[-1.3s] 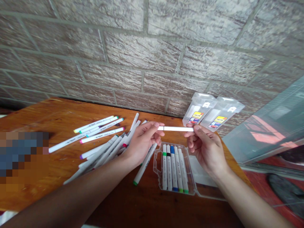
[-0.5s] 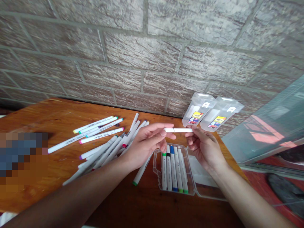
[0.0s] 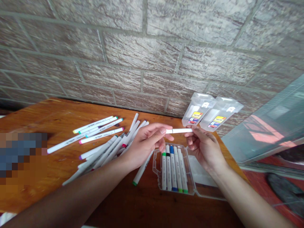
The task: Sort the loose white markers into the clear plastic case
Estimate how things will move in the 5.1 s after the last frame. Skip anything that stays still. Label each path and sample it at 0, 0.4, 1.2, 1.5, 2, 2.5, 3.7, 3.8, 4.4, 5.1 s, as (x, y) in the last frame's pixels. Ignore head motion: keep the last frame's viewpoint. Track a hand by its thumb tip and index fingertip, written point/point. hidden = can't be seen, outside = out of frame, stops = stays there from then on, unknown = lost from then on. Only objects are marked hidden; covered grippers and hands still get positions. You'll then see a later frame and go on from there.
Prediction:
white marker with dark gray end: (182, 130) (179, 130) (175, 133) (176, 136) (178, 141) (178, 141) (170, 133) (169, 133) (169, 130) (174, 130)
left hand: (166, 131)/(172, 128) (167, 129)/(168, 129) (169, 133)/(167, 133) (170, 135)/(169, 135) (172, 141)/(173, 140) (172, 140)/(171, 140) (163, 129)/(161, 132) (162, 128)/(160, 131) (160, 127)/(158, 129) (159, 125)/(162, 126)
right hand: (191, 126)/(188, 127) (193, 124)/(189, 127) (188, 128)/(187, 130) (177, 137)/(180, 134) (172, 145)/(176, 142) (172, 144)/(174, 141) (182, 134)/(180, 134) (184, 133)/(182, 133) (188, 131)/(183, 127) (191, 128)/(186, 127)

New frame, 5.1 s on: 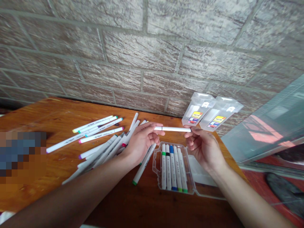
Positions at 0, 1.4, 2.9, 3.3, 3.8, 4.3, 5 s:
white marker with dark gray end: (174, 129) (183, 130) (176, 135) (178, 138) (179, 139) (178, 139) (172, 134)
left hand: (159, 125)/(162, 125) (167, 132)/(172, 128) (171, 136)/(169, 135) (172, 140)/(171, 139) (173, 142)/(173, 141) (171, 139)/(172, 138) (163, 130)/(164, 129)
right hand: (191, 128)/(186, 126) (190, 125)/(188, 126) (177, 138)/(182, 134) (174, 142)/(180, 138) (173, 143)/(179, 139) (172, 143)/(177, 139) (179, 136)/(176, 133)

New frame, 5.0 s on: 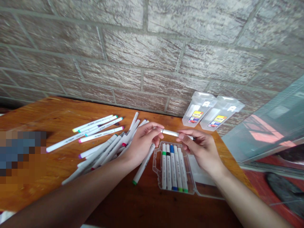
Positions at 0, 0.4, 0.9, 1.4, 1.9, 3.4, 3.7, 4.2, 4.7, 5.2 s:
white marker with dark gray end: (173, 134) (169, 131) (169, 130) (172, 129) (180, 129) (185, 132) (182, 131) (179, 131) (175, 132) (175, 137)
left hand: (163, 129)/(164, 129) (159, 126)/(160, 127) (157, 126)/(159, 127) (157, 125)/(160, 125) (162, 128)/(170, 124) (172, 135)/(177, 129) (170, 133)/(174, 129) (169, 131)/(170, 131) (168, 131)/(167, 132) (171, 136)/(169, 136)
right hand: (180, 135)/(177, 133) (185, 133)/(181, 130) (188, 131)/(182, 128) (191, 130)/(185, 126) (192, 127)/(189, 125) (194, 126)/(190, 126) (195, 125)/(192, 126) (195, 126)/(191, 127) (189, 129)/(187, 130) (175, 140)/(178, 137)

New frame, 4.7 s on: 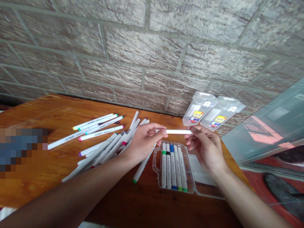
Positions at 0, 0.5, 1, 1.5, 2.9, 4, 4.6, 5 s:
white marker with dark gray end: (176, 132) (176, 136) (179, 139) (178, 140) (170, 134) (167, 131) stops
left hand: (169, 130)/(168, 131) (171, 136)/(169, 135) (173, 141)/(173, 139) (172, 140)/(172, 139) (162, 128)/(163, 130) (157, 124)/(158, 125) stops
right hand: (190, 129)/(188, 130) (175, 140)/(178, 136) (173, 143)/(177, 140) (174, 142)/(176, 139) (177, 137)/(176, 135) (185, 136)/(180, 131) (188, 135)/(181, 129) (189, 135)/(181, 129)

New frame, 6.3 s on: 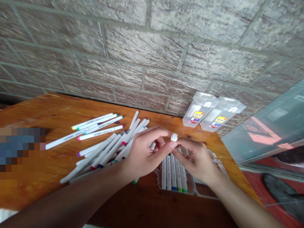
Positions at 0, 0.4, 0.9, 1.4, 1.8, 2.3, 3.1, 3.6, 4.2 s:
white marker with dark gray end: (174, 139) (181, 154) (180, 154) (180, 154) (180, 153) (171, 129) (175, 161) (176, 160) (187, 134)
left hand: (174, 143)/(174, 140) (176, 156)/(184, 148) (177, 156)/(186, 149) (177, 157)/(185, 149) (176, 155)/(184, 148) (165, 124)/(161, 124) (173, 150)/(176, 152) (174, 150)/(175, 154) (172, 139)/(173, 138)
right hand: (172, 150)/(168, 147) (174, 149)/(169, 146) (175, 149)/(169, 145) (176, 148)/(170, 145) (175, 148)/(169, 144) (181, 138)/(179, 133) (174, 165)/(174, 155) (174, 164)/(173, 156) (195, 131)/(196, 135)

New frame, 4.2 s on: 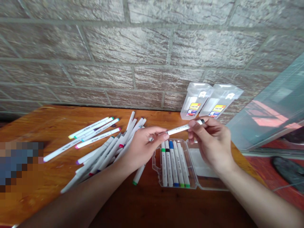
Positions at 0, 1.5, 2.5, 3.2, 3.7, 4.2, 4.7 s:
white marker with dark gray end: (182, 128) (188, 158) (187, 158) (187, 158) (187, 159) (188, 163) (188, 163)
left hand: (168, 135)/(169, 133) (193, 192)/(196, 185) (191, 190)/(198, 185) (192, 189)/(197, 185) (191, 190)/(194, 186) (184, 173)/(185, 168) (155, 129)/(155, 134)
right hand: (189, 123)/(192, 128) (181, 145)/(182, 139) (183, 149)/(182, 144) (183, 151)/(183, 146) (183, 152)/(183, 145) (183, 127)/(188, 134) (188, 124)/(190, 131)

